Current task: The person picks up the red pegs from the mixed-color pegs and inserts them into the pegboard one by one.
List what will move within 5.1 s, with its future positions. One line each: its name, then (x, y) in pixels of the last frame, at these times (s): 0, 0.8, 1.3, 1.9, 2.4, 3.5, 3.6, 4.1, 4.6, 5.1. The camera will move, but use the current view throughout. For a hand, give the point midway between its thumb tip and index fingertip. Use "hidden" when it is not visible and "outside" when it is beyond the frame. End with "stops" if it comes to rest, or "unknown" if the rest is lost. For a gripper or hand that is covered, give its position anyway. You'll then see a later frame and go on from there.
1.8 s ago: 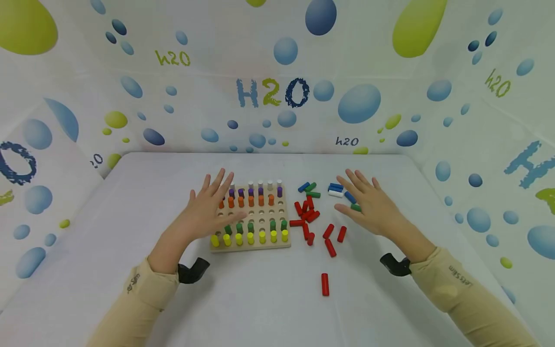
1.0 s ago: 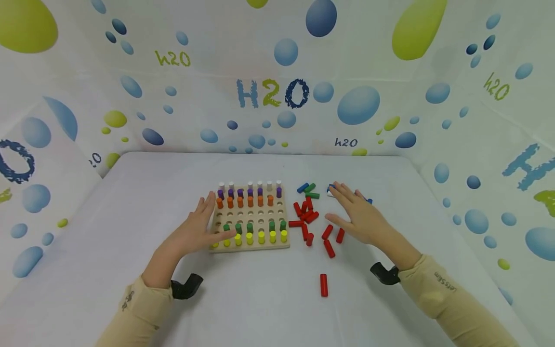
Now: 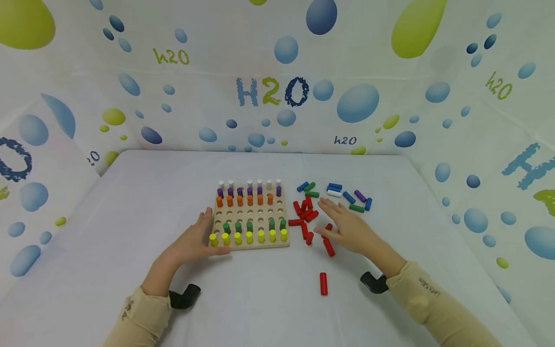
wooden pegboard with colored pegs: (250, 217) (250, 217) (250, 217) (250, 217) hidden (257, 209) stops
red peg: (310, 237) (310, 237) (310, 237) (309, 237) (308, 234) (297, 208) (295, 207) (283, 199) (268, 197) (253, 195)
right hand: (309, 216) (303, 232) (303, 237) (303, 240) (302, 237) (290, 211) (288, 208) (276, 199) (261, 196) (246, 195)

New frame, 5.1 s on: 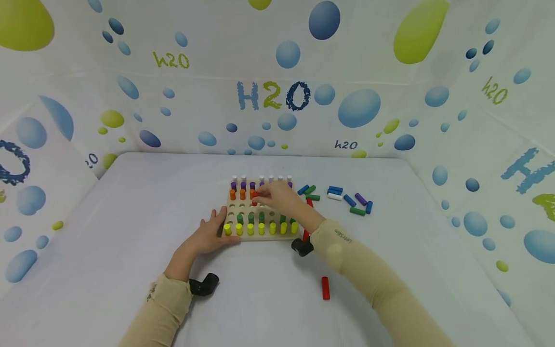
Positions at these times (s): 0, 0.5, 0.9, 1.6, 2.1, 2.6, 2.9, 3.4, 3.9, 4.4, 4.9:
red peg: (255, 199) (245, 196) (238, 197) (232, 202) stops
right hand: (247, 198) (237, 196) (230, 198) (225, 199) (224, 205) (223, 202) (224, 201) (228, 199) (235, 198) (251, 199) (267, 199)

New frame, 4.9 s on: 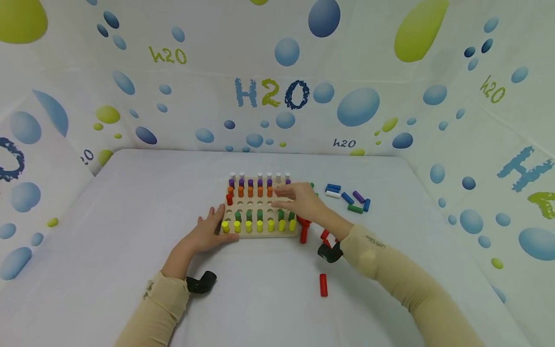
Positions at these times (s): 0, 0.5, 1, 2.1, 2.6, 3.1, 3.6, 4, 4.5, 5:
red peg: (325, 233) (325, 233) (325, 233) (325, 233) (325, 233) (325, 234) (325, 234) (325, 233) (325, 225) (324, 217)
right hand: (266, 198) (283, 202) (301, 207) (314, 220) (315, 231) (316, 237) (317, 240) (315, 236) (315, 226) (315, 219)

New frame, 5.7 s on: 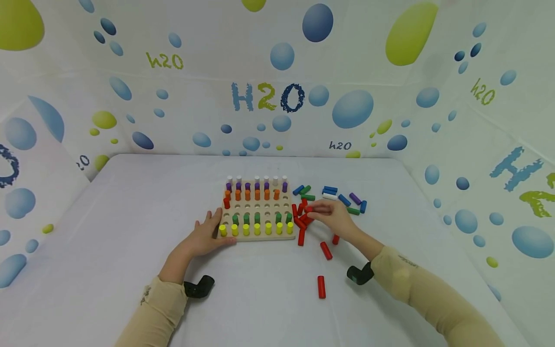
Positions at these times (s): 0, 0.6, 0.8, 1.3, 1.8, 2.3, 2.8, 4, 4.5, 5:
red peg: (310, 209) (293, 205) (287, 205) (270, 201) (257, 198) (246, 198) (239, 197) (238, 201) stops
right hand: (301, 211) (285, 205) (278, 203) (262, 200) (248, 198) (237, 197) (231, 197) (230, 201) (230, 199) (237, 198)

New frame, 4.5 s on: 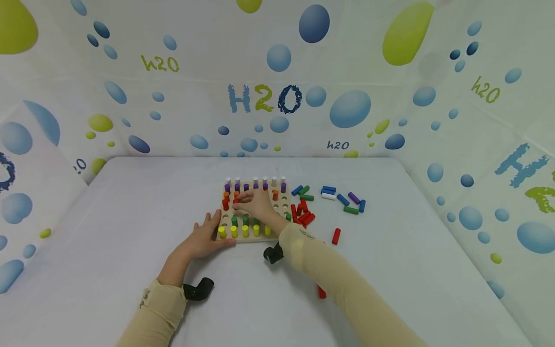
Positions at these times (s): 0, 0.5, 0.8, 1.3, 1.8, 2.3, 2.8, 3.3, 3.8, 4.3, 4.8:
right hand: (228, 202) (235, 201) (239, 201) (251, 203) (266, 201) (281, 200) (292, 201) (298, 203) (296, 208) stops

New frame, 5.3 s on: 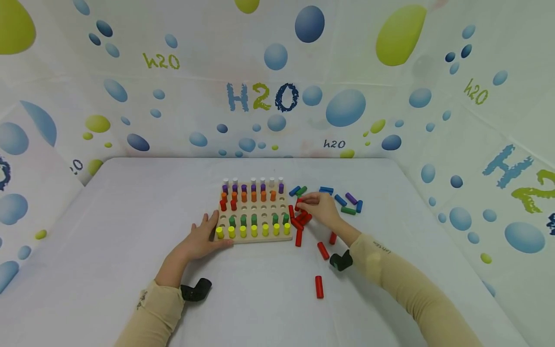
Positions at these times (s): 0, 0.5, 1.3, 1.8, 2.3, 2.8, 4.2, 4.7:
red peg: (298, 205) (295, 199) (276, 200) (263, 201) (255, 200) (248, 202) (243, 202) (243, 202)
right hand: (292, 202) (289, 197) (270, 198) (256, 199) (247, 199) (240, 199) (235, 201) (236, 201)

